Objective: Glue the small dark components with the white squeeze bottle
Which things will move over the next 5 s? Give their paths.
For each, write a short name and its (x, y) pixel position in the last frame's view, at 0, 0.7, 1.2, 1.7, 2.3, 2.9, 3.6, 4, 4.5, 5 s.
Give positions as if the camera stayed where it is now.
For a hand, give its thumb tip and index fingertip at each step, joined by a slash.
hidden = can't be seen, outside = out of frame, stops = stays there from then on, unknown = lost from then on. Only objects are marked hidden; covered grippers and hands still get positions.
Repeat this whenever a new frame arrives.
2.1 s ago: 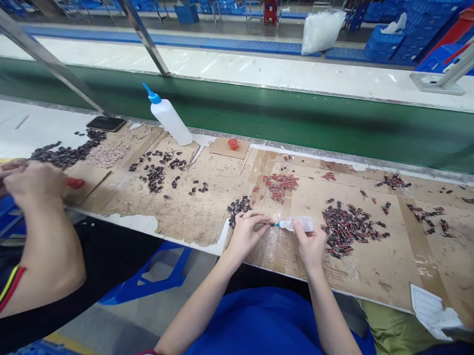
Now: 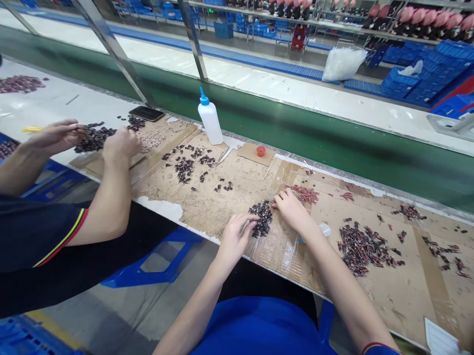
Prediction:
small dark component: (258, 219) (272, 219) (278, 224) (290, 231) (296, 233) hidden hidden hidden hidden hidden
small red component: (272, 203) (275, 218) (280, 224) (292, 231) (297, 233) hidden hidden hidden hidden hidden
left hand: (254, 222)/(260, 220) (270, 224)/(275, 222) (276, 227)/(280, 225) (288, 235)/(291, 232) (295, 235)/(298, 234) (262, 201)/(266, 203) (282, 235)/(286, 237) (279, 235)/(285, 229) (280, 234)/(283, 232) (281, 234)/(284, 233)
right hand: (271, 202)/(272, 206) (276, 220)/(272, 221) (283, 227)/(278, 227) (294, 233)/(290, 232) (301, 238)/(295, 236) (317, 226)/(326, 228) unknown

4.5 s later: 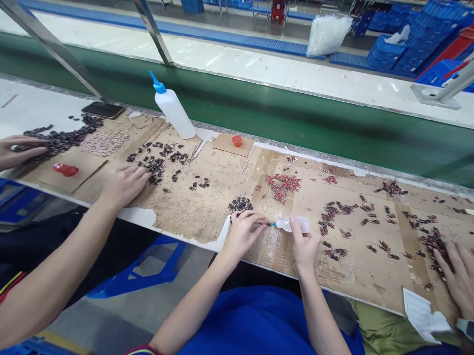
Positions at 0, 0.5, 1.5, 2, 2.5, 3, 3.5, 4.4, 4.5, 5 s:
small white squeeze bottle with teal tip: (293, 225) (293, 226) (315, 230) (315, 230) (315, 230) (315, 230) (315, 230) (304, 234) (304, 234) (319, 227)
small red component: hidden hidden (282, 200) (284, 198) (272, 216) (272, 219) (276, 222) hidden hidden hidden
left hand: (264, 225)/(267, 222) (265, 225)/(267, 223) (255, 224)/(264, 220) (260, 221)/(266, 220) (268, 222)/(272, 218) (270, 222)/(272, 220) (272, 224)/(278, 222) (249, 201)/(252, 205) (248, 200)/(252, 205) (270, 220)/(273, 223)
right hand: (291, 217)/(290, 231) (290, 219)/(289, 232) (286, 201)/(282, 201) (283, 202)/(279, 198) (272, 216)/(271, 215) (272, 221)/(270, 219) (278, 223)/(272, 222) (305, 232)/(303, 226) (305, 233)/(303, 228) (323, 220)/(309, 223)

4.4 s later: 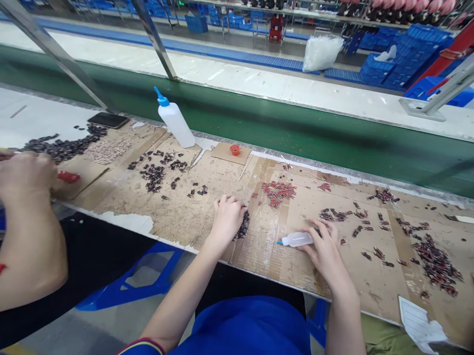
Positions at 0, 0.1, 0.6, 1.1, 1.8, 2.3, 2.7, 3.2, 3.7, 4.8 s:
small white squeeze bottle with teal tip: (298, 240) (297, 240) (310, 233) (293, 228) (293, 228) (295, 227) (297, 228) (305, 231) stops
small dark component: hidden hidden (267, 228) (267, 227) (267, 227) (267, 227) (257, 223) (250, 216) (256, 216) (271, 233)
small red component: hidden hidden hidden hidden hidden hidden hidden (261, 202) (258, 213) (273, 233)
left hand: (244, 207)/(247, 211) (244, 207)/(247, 212) (265, 227)/(268, 230) (262, 228)/(267, 220) (263, 228)/(267, 225) (262, 227)/(268, 226) (251, 225)/(261, 223) (244, 219)/(251, 215) (250, 219)/(256, 217) (270, 237)/(268, 233)
right hand: (300, 239)/(298, 232) (300, 239)/(297, 234) (315, 225)/(303, 229) (287, 221)/(285, 229) (288, 220)/(286, 226) (291, 220)/(288, 228) (298, 208)/(308, 207) (260, 201)/(259, 203) (260, 215)/(255, 214) (274, 236)/(269, 232)

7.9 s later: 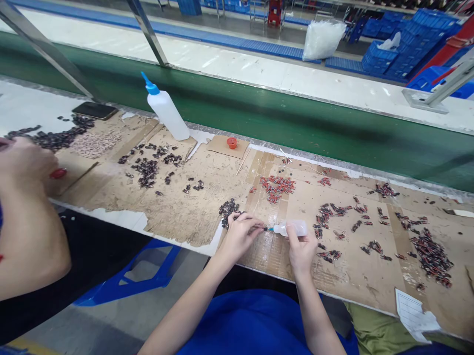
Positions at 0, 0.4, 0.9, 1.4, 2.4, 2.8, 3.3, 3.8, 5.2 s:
small white squeeze bottle with teal tip: (290, 229) (291, 229) (305, 224) (306, 222) stops
small dark component: (266, 229) (265, 229) (263, 227) (256, 221) (259, 220) (260, 222) (262, 227) (260, 227) hidden
left hand: (261, 228)/(264, 227) (261, 229)/(264, 228) (257, 226)/(263, 227) (250, 223)/(257, 223) (258, 222)/(264, 220) (259, 224)/(263, 223) (261, 229)/(266, 228) (258, 229)/(264, 228) (256, 223)/(260, 226)
right hand: (288, 222)/(286, 234) (289, 223)/(288, 236) (307, 214)/(317, 215) (279, 196)/(277, 198) (260, 222)/(262, 219) (261, 224)/(261, 222) (262, 228)/(264, 225) (261, 229)/(261, 227) (300, 213)/(316, 208)

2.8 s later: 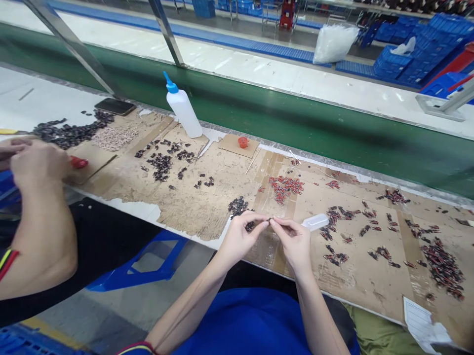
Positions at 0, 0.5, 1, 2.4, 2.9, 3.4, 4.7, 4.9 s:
small white squeeze bottle with teal tip: (315, 223) (315, 223) (315, 223) (313, 222) (306, 231) (299, 231) (304, 230) (312, 229)
right hand: (270, 222)/(270, 221) (272, 227)/(274, 224) (271, 227)/(270, 226) (307, 215)/(324, 211) (303, 223)/(304, 237) (292, 224)/(295, 239) (301, 223)/(301, 236) (306, 224)/(318, 222)

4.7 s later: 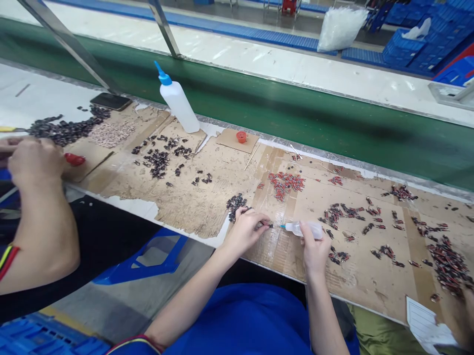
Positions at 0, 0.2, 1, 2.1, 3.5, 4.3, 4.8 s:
small white squeeze bottle with teal tip: (304, 229) (313, 228) (318, 223) (318, 223) (318, 223) (323, 222) (303, 226)
small dark component: (271, 226) (271, 225) (267, 216) (266, 223) hidden hidden hidden
small red component: hidden hidden (277, 202) (269, 222) hidden hidden hidden
left hand: (266, 227)/(270, 225) (266, 226)/(272, 227) (261, 216)/(268, 217) (266, 225)/(271, 224) (276, 225)/(280, 212) (269, 223)/(275, 227) (268, 226)/(272, 224)
right hand: (301, 221)/(301, 234) (307, 222)/(320, 220) (278, 203)/(275, 205) (272, 228)/(263, 230) (303, 230)/(301, 230) (314, 226)/(321, 220) (301, 220)/(299, 226)

